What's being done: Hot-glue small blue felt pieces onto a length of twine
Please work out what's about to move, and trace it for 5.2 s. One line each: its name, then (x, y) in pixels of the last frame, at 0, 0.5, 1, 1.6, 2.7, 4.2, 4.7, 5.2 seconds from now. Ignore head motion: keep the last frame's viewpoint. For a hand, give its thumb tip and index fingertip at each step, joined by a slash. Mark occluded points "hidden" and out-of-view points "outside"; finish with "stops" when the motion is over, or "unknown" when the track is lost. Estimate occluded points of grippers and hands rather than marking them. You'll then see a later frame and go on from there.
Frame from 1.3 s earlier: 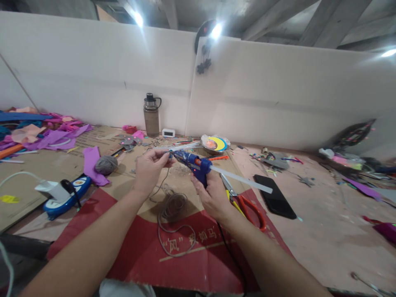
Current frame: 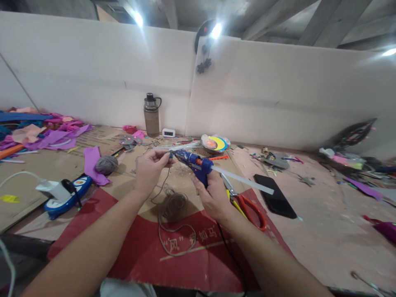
blue hot glue gun: (197, 163) (201, 167) (203, 170) (222, 179) stops
small blue felt piece: (171, 154) (172, 155) (174, 156) (177, 158) (183, 166) stops
left hand: (172, 151)/(170, 153) (173, 152)/(171, 153) (174, 159)/(175, 156) (176, 159)/(177, 158) (186, 163)/(183, 164) (187, 167)/(183, 168) (187, 170)/(186, 170) (187, 166)/(182, 167)

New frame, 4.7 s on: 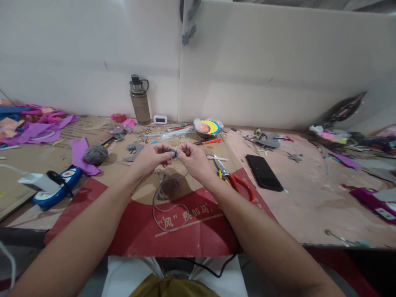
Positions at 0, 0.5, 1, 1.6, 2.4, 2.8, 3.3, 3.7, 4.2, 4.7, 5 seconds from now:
blue hot glue gun: (208, 157) (208, 157) (208, 157) (208, 157) (208, 157) (208, 157) (208, 157) (208, 157) (208, 157) (195, 158) (199, 135)
small blue felt piece: (175, 153) (173, 152) (172, 150) (173, 151) (174, 152) (176, 154) (175, 154) (168, 146) (129, 125) (150, 130) (151, 133)
loosely coiled length of twine: (169, 187) (169, 187) (169, 187) (169, 187) (169, 187) (169, 186) (169, 187) (169, 187) (163, 195) (165, 188) (164, 190)
left hand: (176, 154)/(175, 155) (176, 150)/(172, 152) (174, 151)/(172, 151) (175, 149)/(170, 150) (177, 152)/(176, 151) (179, 154)/(178, 153) (178, 151)/(175, 152) (168, 142)/(165, 144) (126, 122)/(128, 124) (146, 129)/(146, 129) (148, 129)/(148, 130)
right hand: (177, 151)/(178, 154) (177, 150)/(177, 153) (177, 150)/(174, 149) (178, 150)/(178, 148) (179, 148)/(179, 151) (180, 148)/(180, 152) (178, 149)/(179, 151) (175, 151)/(175, 156) (154, 176)/(154, 182) (197, 165)/(199, 167) (193, 152)/(196, 144)

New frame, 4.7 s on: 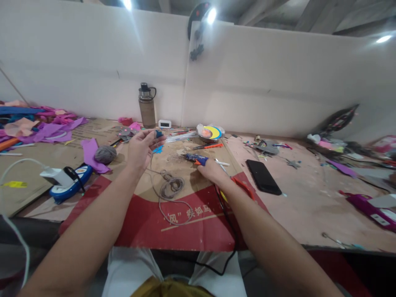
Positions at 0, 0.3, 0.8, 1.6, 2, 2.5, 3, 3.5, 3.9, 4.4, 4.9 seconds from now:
blue hot glue gun: (199, 160) (204, 138) (193, 143) (189, 146) (190, 146) (198, 141) (199, 159) (210, 160) stops
small blue felt piece: (159, 133) (160, 135) (164, 138) (166, 140) (166, 140) (164, 140) (166, 143) (171, 144) (174, 146) stops
left hand: (156, 132)/(155, 131) (158, 132)/(157, 133) (163, 134)/(161, 136) (165, 135)/(163, 137) (165, 135)/(163, 138) (162, 136)/(161, 137) (169, 145)/(172, 143) (169, 144)/(171, 142) (173, 143)/(172, 143) (177, 148)/(176, 145) (175, 144)/(173, 145)
right hand: (200, 168)/(202, 169) (197, 154)/(200, 147) (188, 155)/(187, 152) (184, 155)/(183, 146) (184, 156)/(183, 147) (192, 151)/(191, 149) (198, 154)/(207, 161) (174, 147)/(180, 143) (177, 145)/(178, 148) stops

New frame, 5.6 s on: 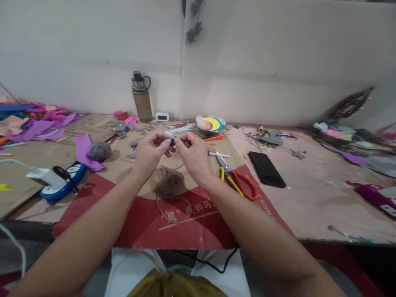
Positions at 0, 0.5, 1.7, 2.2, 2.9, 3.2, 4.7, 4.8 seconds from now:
small blue felt piece: (172, 142) (173, 144) (174, 146) (181, 147) (179, 147) (176, 148) (173, 147) (172, 143)
left hand: (172, 140)/(170, 139) (174, 142)/(172, 142) (172, 141)/(171, 143) (154, 140)/(148, 143) (156, 140)/(152, 145) (162, 133)/(162, 142) (175, 142)/(173, 145) (173, 139)/(172, 142)
right hand: (175, 139)/(176, 145) (176, 139)/(177, 145) (176, 141)/(177, 144) (181, 141)/(185, 147) (181, 143)/(183, 147) (179, 145)/(180, 149) (175, 145)/(176, 143) (177, 145)/(180, 137)

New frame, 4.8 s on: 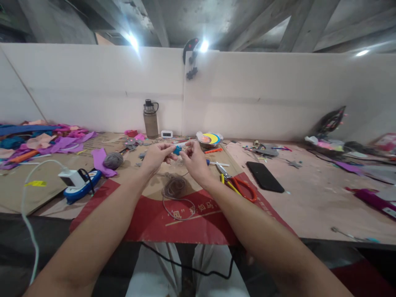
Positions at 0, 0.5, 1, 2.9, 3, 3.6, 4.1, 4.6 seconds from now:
blue hot glue gun: (208, 163) (208, 163) (208, 163) (197, 161) (197, 161) (196, 135) (194, 143) (191, 146)
small blue felt piece: (177, 150) (179, 148) (178, 148) (166, 139) (166, 139) (167, 141) (170, 146) (170, 146)
left hand: (178, 146)/(177, 149) (178, 148)/(179, 148) (177, 145)/(177, 147) (162, 138)/(161, 139) (162, 138)/(161, 139) (164, 139)/(164, 141) (169, 144)/(168, 145) (168, 143)/(167, 145)
right hand: (181, 152)/(184, 145) (182, 151)/(182, 152) (180, 152)/(180, 155) (197, 164)/(198, 164) (198, 164)/(199, 164) (190, 148)/(193, 139) (191, 151)/(193, 140) (188, 155)/(188, 144)

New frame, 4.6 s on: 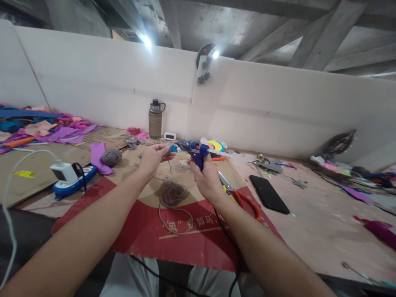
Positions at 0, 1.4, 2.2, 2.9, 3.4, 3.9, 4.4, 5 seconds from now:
blue hot glue gun: (197, 152) (195, 153) (196, 153) (198, 154) (201, 159) (216, 172) stops
small blue felt piece: (174, 148) (174, 149) (175, 148) (176, 147) (176, 149) (182, 151) (183, 151) (186, 154)
left hand: (171, 146)/(170, 148) (173, 145)/(172, 147) (173, 145)/(172, 147) (174, 144)/(173, 146) (175, 146)/(174, 148) (178, 151)/(180, 151) (183, 148)/(182, 148) (185, 151)/(184, 152)
right hand: (192, 161)/(193, 149) (190, 163)/(191, 153) (191, 162)/(193, 149) (193, 161)/(196, 147) (198, 163)/(198, 166) (181, 158)/(190, 154) (186, 154)/(186, 155) (187, 152)/(188, 157)

